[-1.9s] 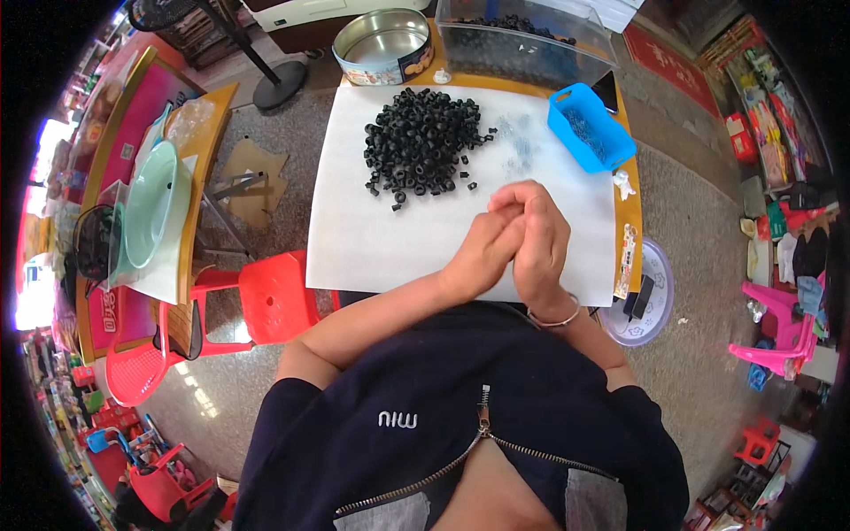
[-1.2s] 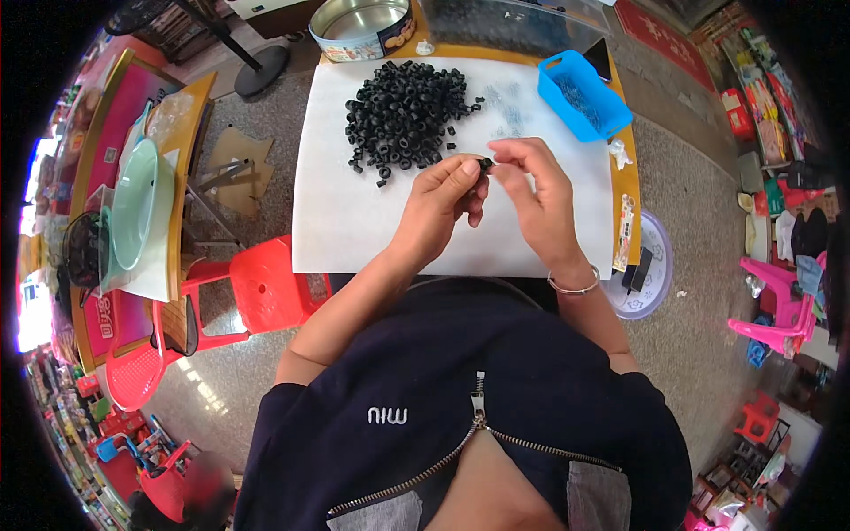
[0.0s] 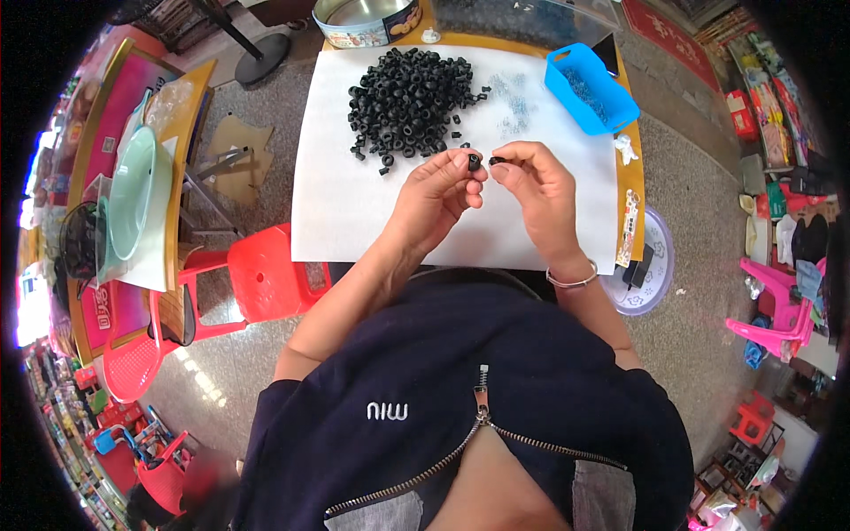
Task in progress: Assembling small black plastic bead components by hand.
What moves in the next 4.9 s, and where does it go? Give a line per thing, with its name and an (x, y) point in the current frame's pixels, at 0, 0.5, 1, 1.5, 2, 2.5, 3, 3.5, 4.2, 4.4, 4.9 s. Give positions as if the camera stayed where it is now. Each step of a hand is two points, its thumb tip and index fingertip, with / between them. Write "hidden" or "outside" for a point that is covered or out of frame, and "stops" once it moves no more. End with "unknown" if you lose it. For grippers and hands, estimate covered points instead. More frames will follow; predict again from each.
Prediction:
black plastic bead housing: (474, 162) (474, 165) (476, 165) (477, 167) (478, 169) (475, 170) (476, 181) (481, 172) (480, 174) (478, 174) (473, 182)
left hand: (459, 154)/(478, 157) (460, 158)/(476, 154) (466, 164)/(480, 157) (467, 167)/(481, 159) (469, 165)/(480, 162) (470, 172)/(478, 161) (470, 175)/(481, 173) (468, 170)/(484, 167) (471, 170)/(481, 169) (470, 173)/(480, 169) (466, 178)/(478, 174)
right hand: (502, 168)/(497, 154) (502, 170)/(494, 155) (502, 172)/(493, 158) (507, 166)/(499, 155) (502, 170)/(490, 159) (495, 173)/(487, 162) (490, 186)/(483, 173) (501, 174)/(490, 164) (500, 176)/(492, 165) (497, 177)/(490, 165) (487, 187)/(479, 173)

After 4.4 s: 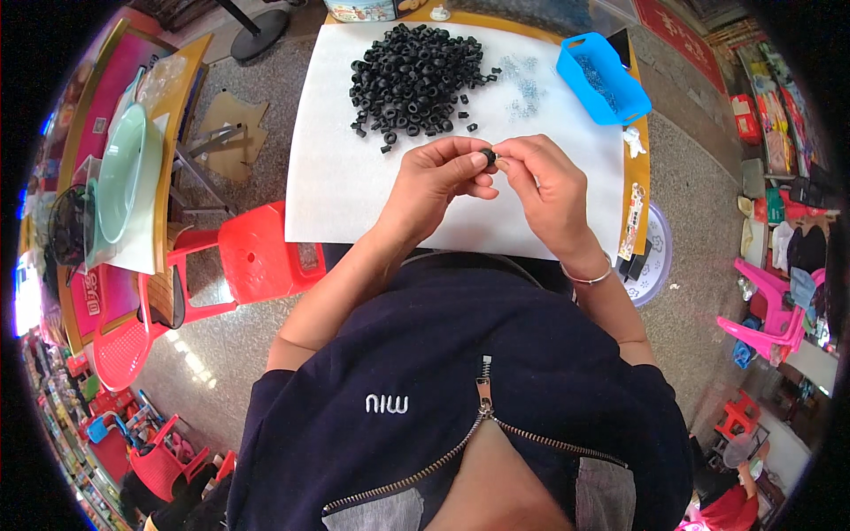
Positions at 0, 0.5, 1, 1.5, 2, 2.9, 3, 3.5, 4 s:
black plastic bead housing: (487, 157) (480, 164) (476, 162) (472, 160) (469, 158) hidden hidden hidden hidden
left hand: (479, 155)/(489, 152) (473, 160)/(485, 157) (479, 168)/(489, 169) (464, 148)/(481, 150) (455, 143)/(472, 168) (451, 134)/(476, 138) (452, 134)/(477, 138) (454, 138)/(474, 138) (429, 110)/(430, 103)
right hand: (508, 161)/(501, 148) (495, 171)/(488, 156) (490, 178)/(483, 162) (487, 150)/(476, 138) (475, 168)/(467, 150) (458, 67)/(445, 48) (454, 72)/(441, 53) (494, 111)/(483, 103) (507, 123)/(498, 116)

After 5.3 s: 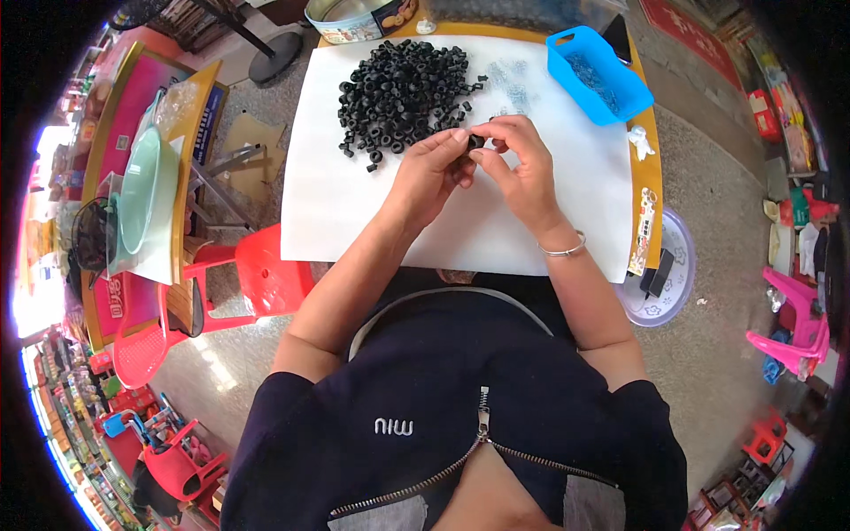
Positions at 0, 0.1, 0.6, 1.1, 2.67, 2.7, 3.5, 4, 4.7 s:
black plastic bead housing: (475, 142) (481, 143) (468, 144) (474, 144) (488, 156) (491, 156) (478, 141) (483, 146) (486, 148)
small black plastic insert: (461, 140) (461, 140) (461, 140) (461, 140) (461, 140) (461, 140) (490, 131) (488, 142) (481, 148)
left hand: (462, 133)/(478, 138) (465, 136)/(480, 134) (459, 142)/(474, 136) (464, 143)/(482, 136) (479, 152)/(499, 151) (479, 152)/(499, 151) (467, 140)/(484, 134) (471, 144)/(488, 140) (474, 146)/(490, 144)
right hand: (481, 153)/(477, 132) (482, 153)/(478, 131) (568, 148)/(567, 136) (531, 151)/(529, 147) (514, 127)/(513, 124) (515, 126)/(515, 121) (501, 133)/(495, 125) (498, 147)/(491, 135) (496, 150)/(488, 139)

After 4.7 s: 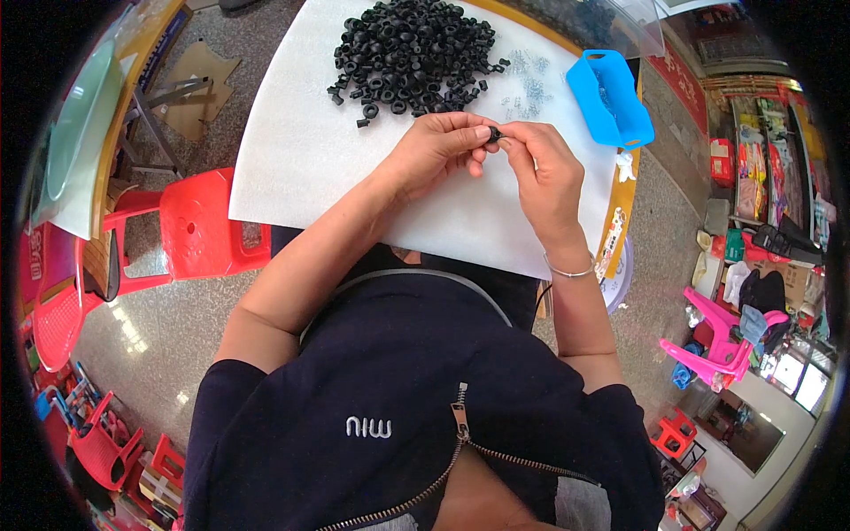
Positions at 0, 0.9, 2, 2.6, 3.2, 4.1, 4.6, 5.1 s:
left hand: (484, 129)/(496, 131) (498, 142)/(505, 145) (481, 117)/(492, 133) (481, 122)/(497, 131) (483, 123)/(496, 120) stops
right hand: (511, 141)/(507, 128) (500, 152)/(499, 137) (484, 125)/(475, 111) (499, 134)/(498, 120) (511, 137)/(510, 124) (502, 144)/(511, 138) (504, 146)/(506, 132) (508, 148)/(505, 130)

